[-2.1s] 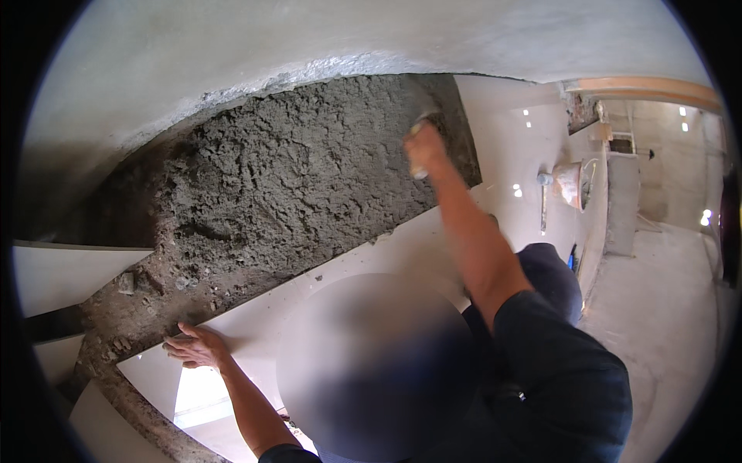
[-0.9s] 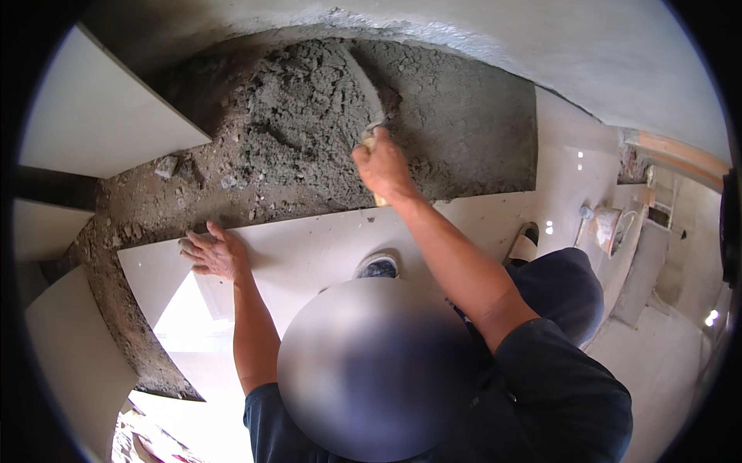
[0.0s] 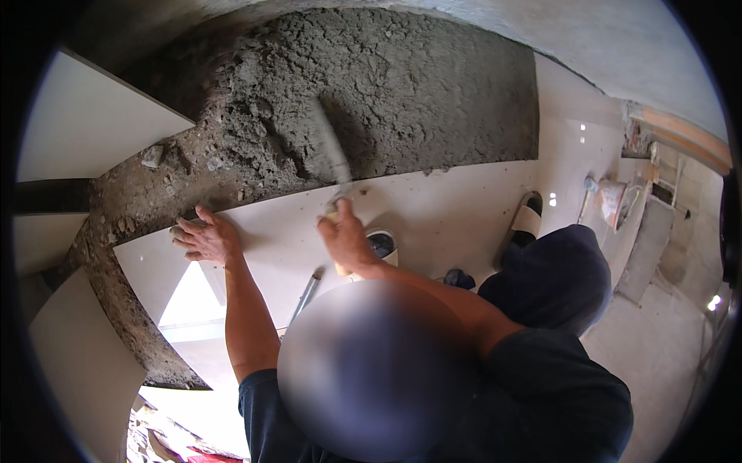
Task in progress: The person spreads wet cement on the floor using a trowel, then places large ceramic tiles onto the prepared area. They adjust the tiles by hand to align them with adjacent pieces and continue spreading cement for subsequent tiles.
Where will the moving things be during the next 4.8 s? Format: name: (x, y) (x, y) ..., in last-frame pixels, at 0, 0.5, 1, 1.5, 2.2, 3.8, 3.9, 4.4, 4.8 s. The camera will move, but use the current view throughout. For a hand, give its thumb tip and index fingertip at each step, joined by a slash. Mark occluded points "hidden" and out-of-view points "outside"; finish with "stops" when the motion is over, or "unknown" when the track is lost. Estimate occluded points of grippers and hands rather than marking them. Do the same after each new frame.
trowel with wooden handle: (336, 160) (383, 162) (545, 155) (456, 152) (340, 11) (304, 59) (320, 70) (486, 105) (515, 140)
left hand: (199, 206)/(177, 221) (196, 206)/(174, 221) (191, 233)/(168, 240) (284, 268)/(254, 257) (345, 331)/(320, 325) (378, 331)/(358, 326) (373, 328)/(354, 323) (360, 309)/(339, 300) (356, 295)/(333, 287)
right hand: (321, 216)/(334, 206) (425, 184)/(430, 173) (566, 172)/(568, 166) (482, 179)/(481, 175) (379, 32)/(379, 20) (336, 69)/(331, 52) (352, 82)/(345, 65) (518, 126)/(514, 112) (542, 156)/(543, 147)

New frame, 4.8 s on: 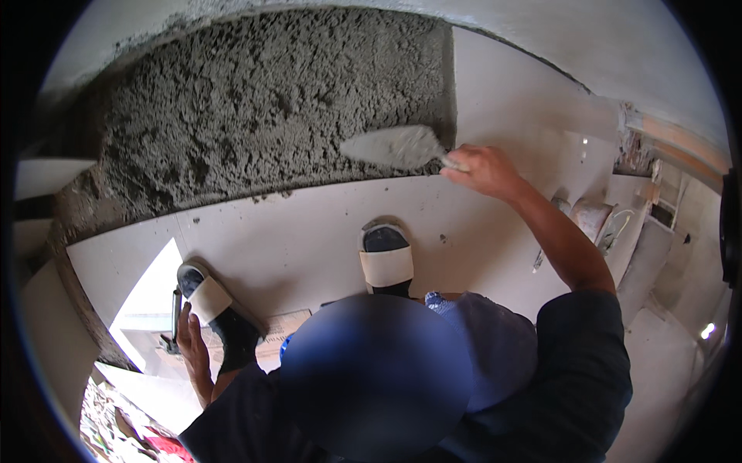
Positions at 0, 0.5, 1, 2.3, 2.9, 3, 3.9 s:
trowel with wooden handle: (408, 148) (312, 111) (273, 71) (215, 100) (231, 71) (172, 88) (111, 198)
left hand: (190, 317)/(186, 305) (196, 316)/(194, 306) (199, 326)/(197, 315) (194, 317)/(193, 309) (133, 250)/(118, 264) (137, 248)/(122, 262) (138, 245)/(124, 259)
right hand: (450, 170)/(456, 158) (373, 123)/(380, 112) (313, 102)/(335, 94) (254, 136)/(272, 132) (247, 108)/(269, 94) (191, 125)/(211, 107) (134, 233)/(144, 221)

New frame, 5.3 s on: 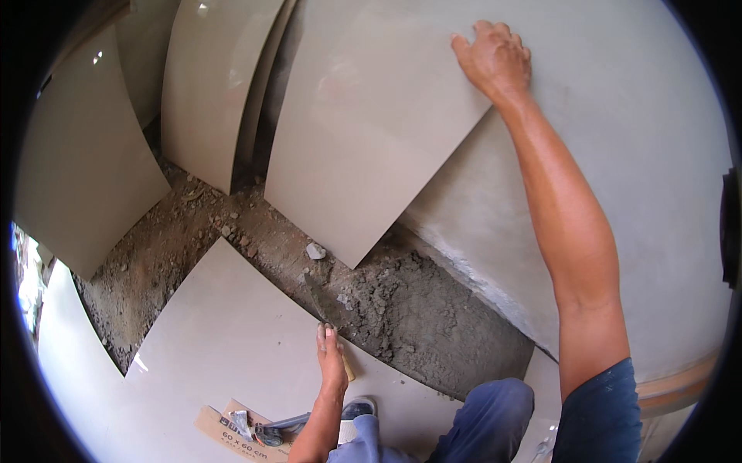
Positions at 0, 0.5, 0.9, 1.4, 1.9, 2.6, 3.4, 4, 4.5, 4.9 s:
large beige ceramic tile: (365, 127) (356, 174) (363, 181) (374, 192) (523, 240) (479, 366) (471, 359) (467, 358) (467, 355) (457, 359)
left hand: (327, 331)/(319, 324) (341, 291)/(330, 279) (308, 244)/(295, 244) (287, 211)/(294, 211) (360, 225)/(332, 202) (430, 315)/(399, 317) (427, 304)/(396, 301) (425, 306)/(393, 304) (422, 299)/(388, 299) (406, 292)/(376, 283)
right hand: (453, 40)/(474, 31) (439, 23)/(463, 20) unknown

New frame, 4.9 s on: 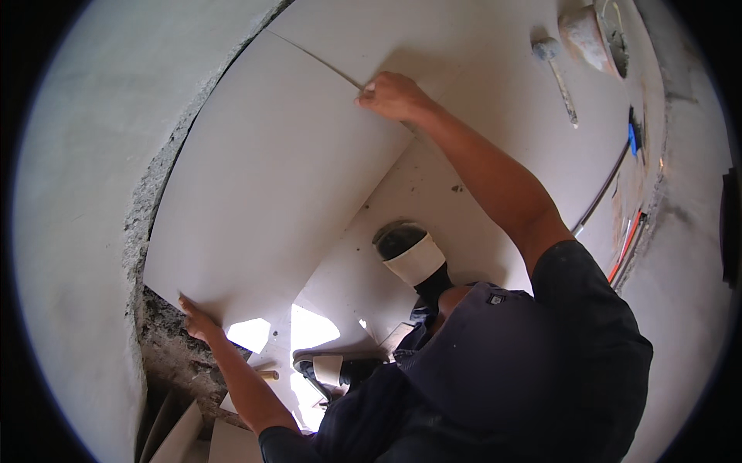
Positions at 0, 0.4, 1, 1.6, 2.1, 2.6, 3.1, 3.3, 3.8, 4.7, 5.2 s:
large beige ceramic tile: (267, 185) (268, 180) (268, 176) (264, 180) (272, 177) (287, 171) (155, 215) (91, 316) outside (125, 427) (122, 425)
left hand: (185, 296)/(191, 312) (182, 297)/(196, 313) (187, 291)/(196, 309) (185, 290)/(194, 309) (204, 297)/(191, 293) (192, 298)/(207, 310) (160, 416)/(180, 404) (161, 431)/(167, 410) (215, 394)/(222, 391) (254, 387)/(260, 391) (255, 388)/(261, 392)
right hand: (363, 103)/(376, 106) (386, 115)/(394, 108) (409, 150)/(420, 133) (406, 151)/(420, 136) (401, 135)/(403, 109) (417, 93)/(420, 91) (440, 92)/(425, 61) unknown

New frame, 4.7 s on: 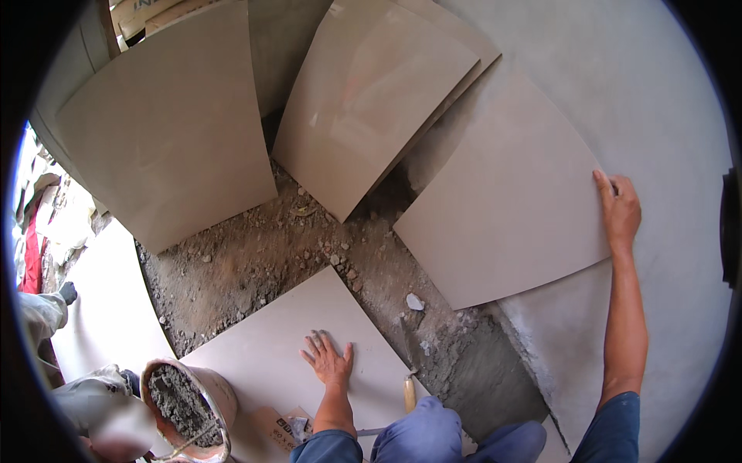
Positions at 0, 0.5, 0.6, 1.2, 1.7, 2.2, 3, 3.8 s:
large beige ceramic tile: (510, 203) (506, 190) (507, 189) (504, 191) (500, 195) (501, 195) (505, 204) (520, 215)
right hand: (599, 175)/(610, 189) (596, 177)/(605, 172) (596, 178)/(605, 172) (597, 183)/(606, 170) (597, 181)/(607, 169) (598, 179)/(607, 170) (605, 165)/(611, 164) (448, 56)/(467, 39)

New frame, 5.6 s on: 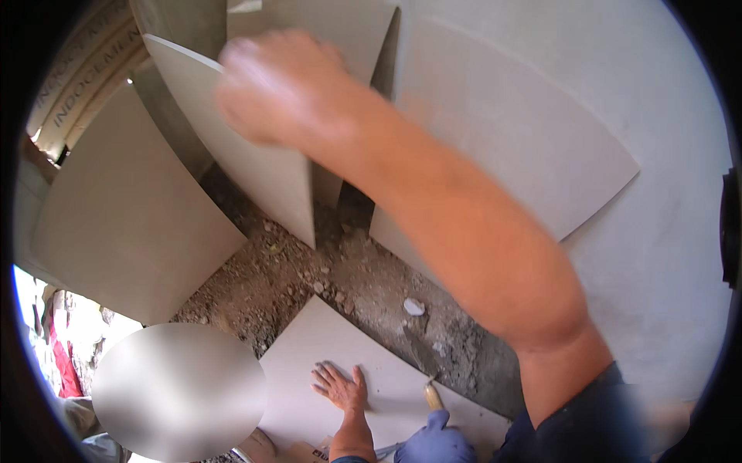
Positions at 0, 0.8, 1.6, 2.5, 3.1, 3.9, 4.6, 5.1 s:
beige ceramic tile with a trimmed edge: (249, 156) (364, 289) (433, 311) (497, 401) (499, 401) (496, 389) (508, 373) (508, 371)
left hand: (355, 369)/(323, 365) (338, 322)/(248, 280) (424, 345)/(416, 340) (555, 381)/(547, 368) (551, 383)/(543, 374) (481, 371)/(451, 371) (492, 347)/(463, 351) (489, 343)/(458, 350)
right hand: (243, 93)/(261, 98) (483, 363)/(492, 356) (517, 358)/(519, 350) (543, 435)/(530, 445) (546, 439)/(533, 449) (554, 434)/(539, 443) (567, 408)/(552, 420) (565, 409)/(559, 415)

